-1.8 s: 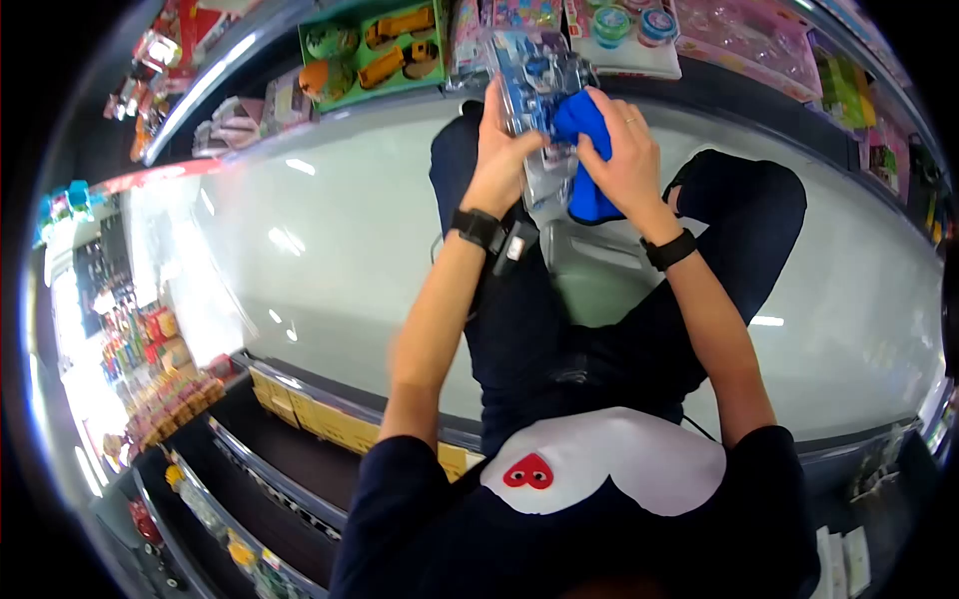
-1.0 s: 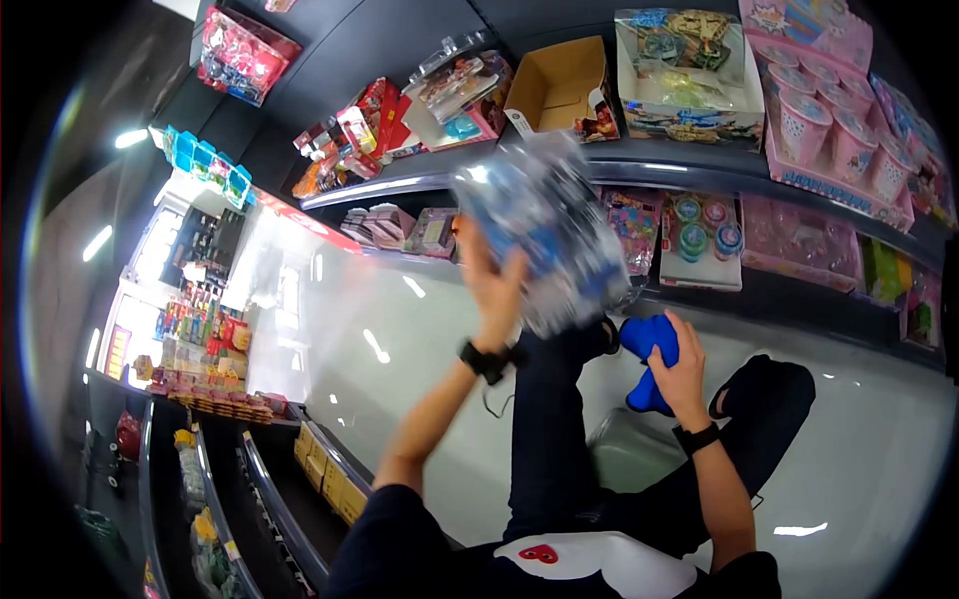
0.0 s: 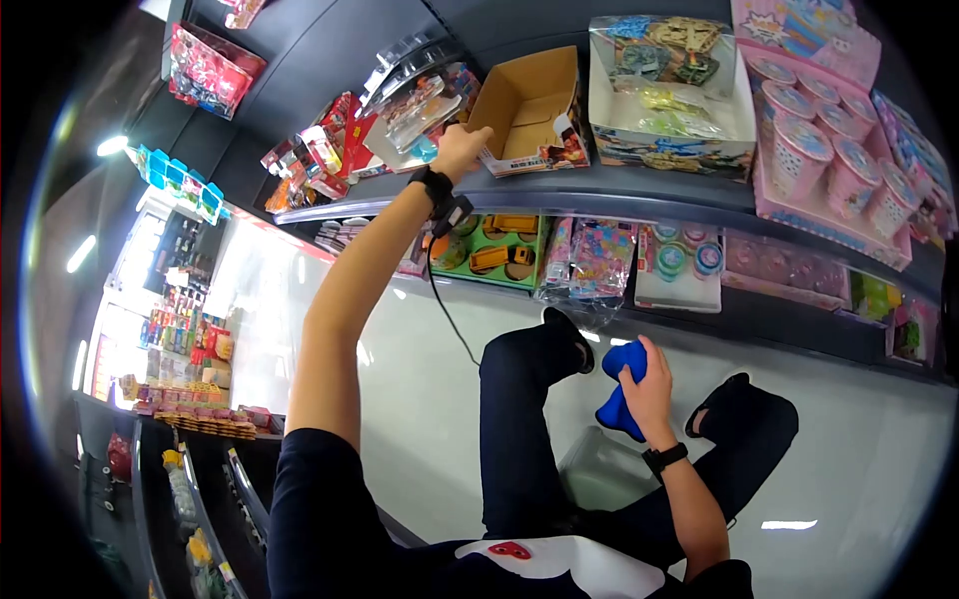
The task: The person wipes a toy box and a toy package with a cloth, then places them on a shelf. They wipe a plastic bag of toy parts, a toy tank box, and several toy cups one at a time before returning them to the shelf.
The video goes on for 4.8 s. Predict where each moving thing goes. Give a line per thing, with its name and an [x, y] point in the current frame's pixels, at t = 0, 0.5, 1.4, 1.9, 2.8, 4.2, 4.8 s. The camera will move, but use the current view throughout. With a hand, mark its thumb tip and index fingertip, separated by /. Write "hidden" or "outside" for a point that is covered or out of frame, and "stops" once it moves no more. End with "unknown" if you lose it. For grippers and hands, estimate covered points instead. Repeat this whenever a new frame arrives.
blue and black cloth: [622, 386] [631, 397] [642, 460] [626, 411] [649, 398] [556, 116] [535, 119]
open brown cardboard display box: [529, 114] [511, 183] [601, 341] [630, 357] [630, 392] [617, 386] [617, 386]
left hand: [488, 129]/[481, 135] [440, 252]/[440, 234] [551, 411]/[539, 358] [554, 440]/[551, 372] [607, 373]/[609, 365] [536, 123]/[535, 113] [517, 145]/[511, 127]
right hand: [629, 366]/[644, 337] [640, 373]/[656, 346] [661, 436]/[690, 405] [576, 398]/[574, 361] [699, 381]/[705, 405] [536, 129]/[545, 106] [509, 155]/[512, 122]

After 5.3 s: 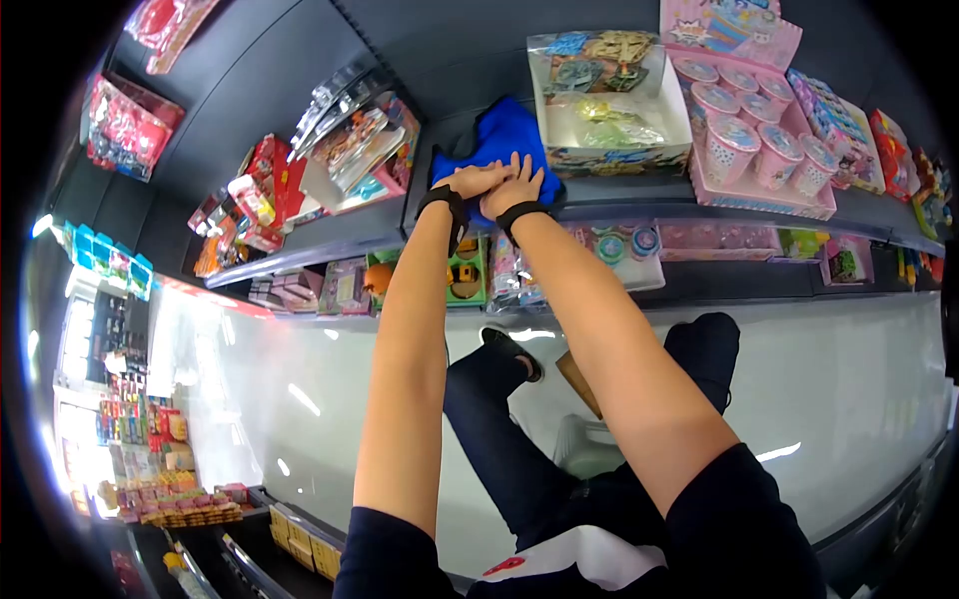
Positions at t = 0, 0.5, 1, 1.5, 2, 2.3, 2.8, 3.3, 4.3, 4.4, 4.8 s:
blue and black cloth: [498, 150] [507, 116] [483, 144] [558, 216] [635, 303] [631, 288] [636, 290] [607, 316] [591, 315] stops
open brown cardboard display box: [577, 382] [577, 382] [577, 382] [577, 382] [595, 373] [595, 371] [559, 376] [452, 186] [487, 129] stops
orange toy blister pack: [357, 147] [357, 147] [357, 147] [357, 147] [357, 147] [357, 147] [357, 147] [357, 147] [357, 147] [370, 132] [370, 113]
left hand: [511, 170]/[503, 178] [511, 113]/[505, 121] [452, 142]/[449, 148] unknown
right hand: [488, 193]/[499, 162] [485, 148]/[498, 118] [455, 162]/[461, 156] unknown

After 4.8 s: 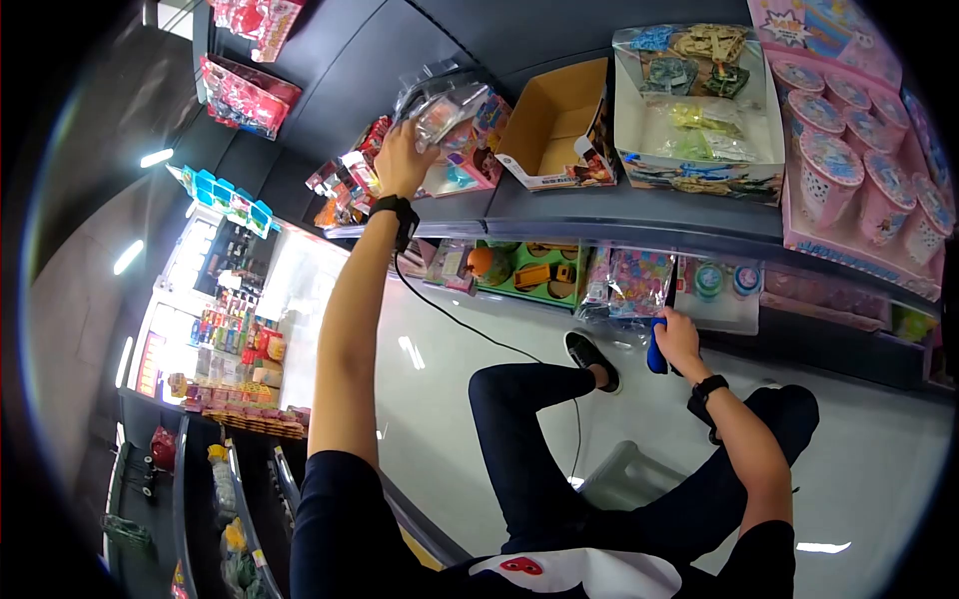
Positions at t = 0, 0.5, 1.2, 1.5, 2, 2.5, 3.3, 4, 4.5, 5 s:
blue and black cloth: [658, 346] [647, 360] [674, 357] [659, 353] [650, 359] [653, 354] [653, 359] [658, 358] [650, 353] [646, 356]
blue toy blister pack: [432, 87] [432, 87] [432, 87] [432, 87] [442, 105] [444, 105] [518, 57] [559, 79] [564, 76] [543, 115]
orange toy blister pack: [448, 111] [490, 84] [590, 53] [579, 56] stops
left hand: [433, 150]/[417, 123] [470, 132]/[442, 83] [566, 70]/[532, 31] [544, 56]/[509, 11] [448, 105]/[416, 113] [434, 109]/[422, 114] [518, 124]/[504, 104] [539, 95]/[512, 43] [546, 70]/[528, 29] [467, 120]/[441, 113]
right hand: [662, 324]/[662, 319] [654, 338]/[654, 330] [676, 340]/[677, 332] [667, 341]/[668, 333] [658, 344]/[659, 337] [659, 337]/[661, 331] [658, 341]/[660, 334] [666, 342]/[668, 332] [656, 341]/[657, 331] [652, 345]/[653, 337]

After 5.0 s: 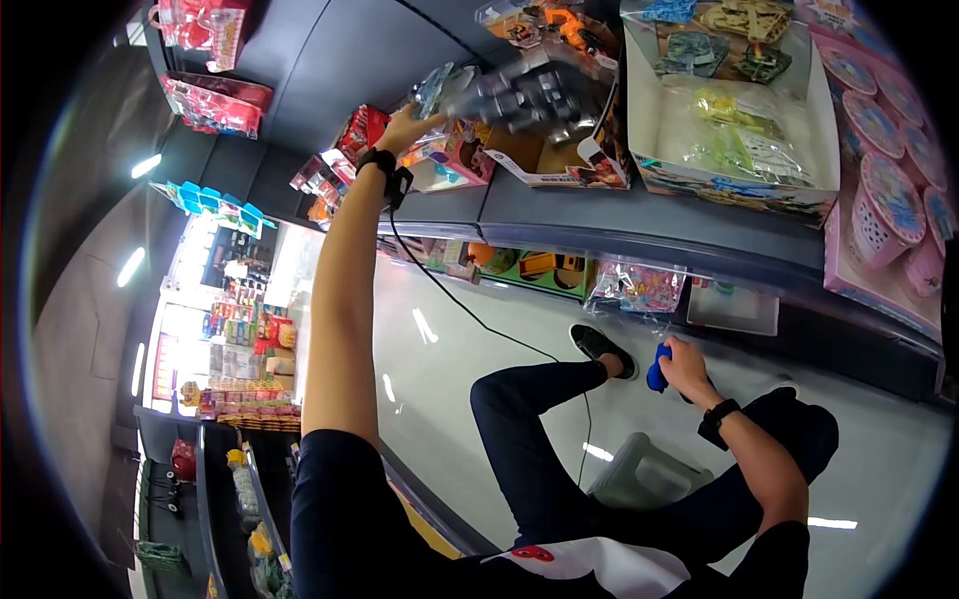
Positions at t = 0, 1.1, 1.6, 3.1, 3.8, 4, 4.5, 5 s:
blue and black cloth: [659, 367] [658, 379] [672, 381] [672, 380] [735, 382] [734, 402] [671, 398] [722, 352]
green toy blister pack: [441, 90] [372, 239] [511, 99] [552, 71] stops
gray-green plastic stool: [647, 473] [647, 473] [647, 473] [647, 473] [647, 473] [647, 473] [654, 482] [669, 473]
left hand: [447, 112]/[420, 103] [453, 305]/[432, 311] [502, 196]/[494, 181] [544, 343]/[549, 332] [562, 560]/[577, 553] [559, 560]/[568, 551] [665, 489]/[663, 484] [688, 405]/[684, 401]
right hand: [666, 356]/[667, 346] [663, 364]/[665, 353] [668, 370]/[669, 359] [674, 363]/[677, 353] [739, 367]/[754, 352] [748, 378]/[755, 369] [678, 381]/[687, 371] [714, 347]/[722, 332]

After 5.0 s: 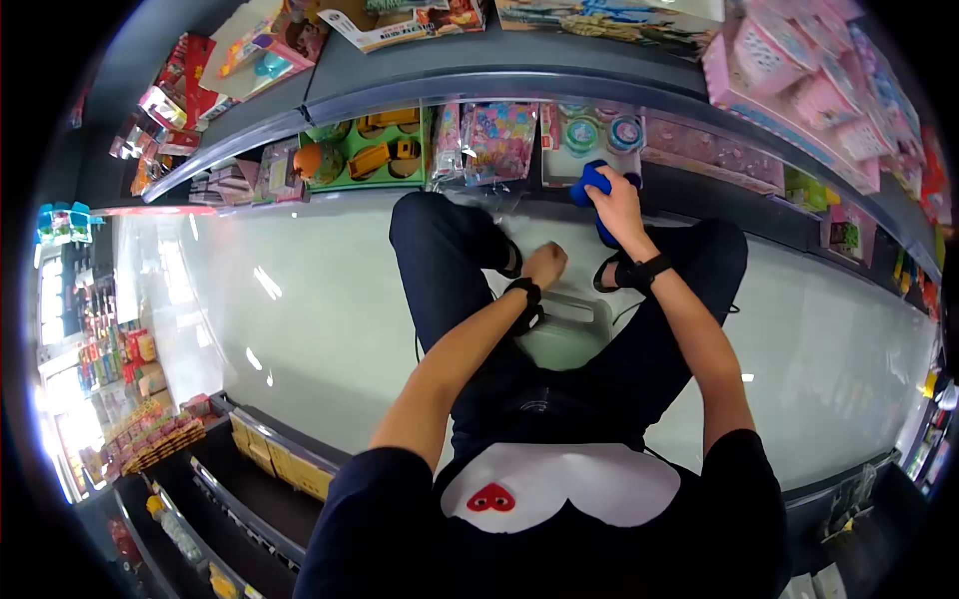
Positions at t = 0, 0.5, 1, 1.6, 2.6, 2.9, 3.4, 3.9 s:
blue and black cloth: [596, 195] [605, 280] [612, 283] [785, 153] [782, 298] [750, 263] [611, 232] [635, 209]
clear bags of green and yellow toy parts: outside outside outside outside hidden [697, 124] [503, 183] [536, 198]
left hand: [565, 264]/[559, 261] [584, 249]/[579, 211] [603, 220]/[613, 172] [719, 93]/[702, 46] unknown
right hand: [587, 189]/[593, 175] [634, 314]/[653, 253] [747, 312]/[880, 273] [812, 170]/[841, 177] [807, 293]/[832, 291] [782, 207]/[814, 144] [654, 160]/[654, 129] [675, 192]/[682, 140]

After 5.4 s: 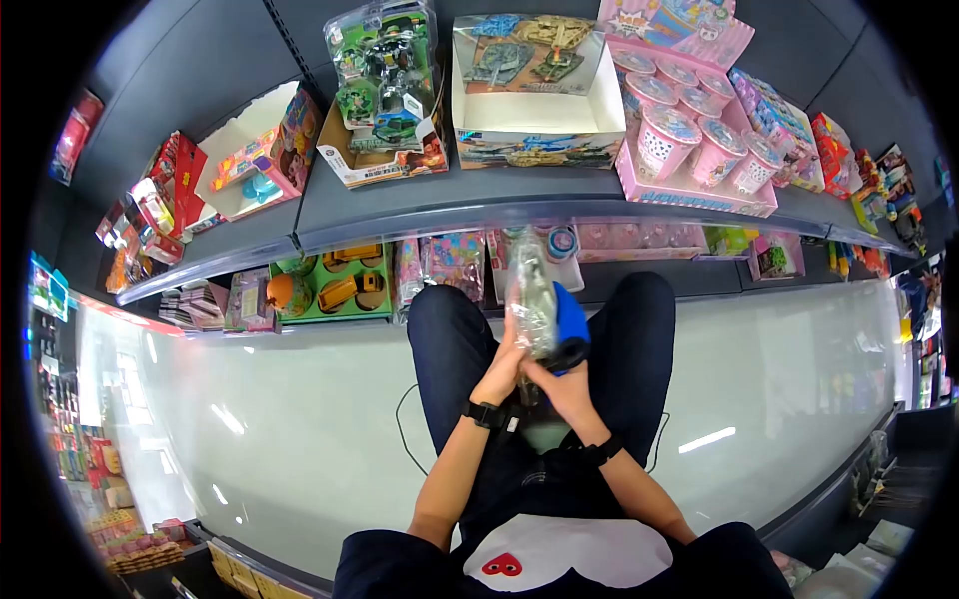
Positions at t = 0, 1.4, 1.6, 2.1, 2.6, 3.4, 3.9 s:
blue and black cloth: [565, 329] [532, 292] [507, 308] [579, 291] [600, 385] [621, 415] [636, 406]
clear bags of green and yellow toy parts: [530, 299] [432, 348] [436, 344] [550, 359] [487, 345] [512, 340] [512, 351]
left hand: [517, 326]/[526, 299] [453, 323]/[464, 307] [443, 334]/[468, 314] [544, 375]/[522, 302] [477, 341]/[496, 318] [487, 338]/[508, 327] [489, 340]/[513, 331]
right hand: [524, 367]/[549, 325] [489, 358]/[517, 295] [488, 364]/[521, 314] [575, 318]/[546, 318] [649, 407]/[641, 363] [597, 403]/[605, 358] [612, 395]/[625, 355]

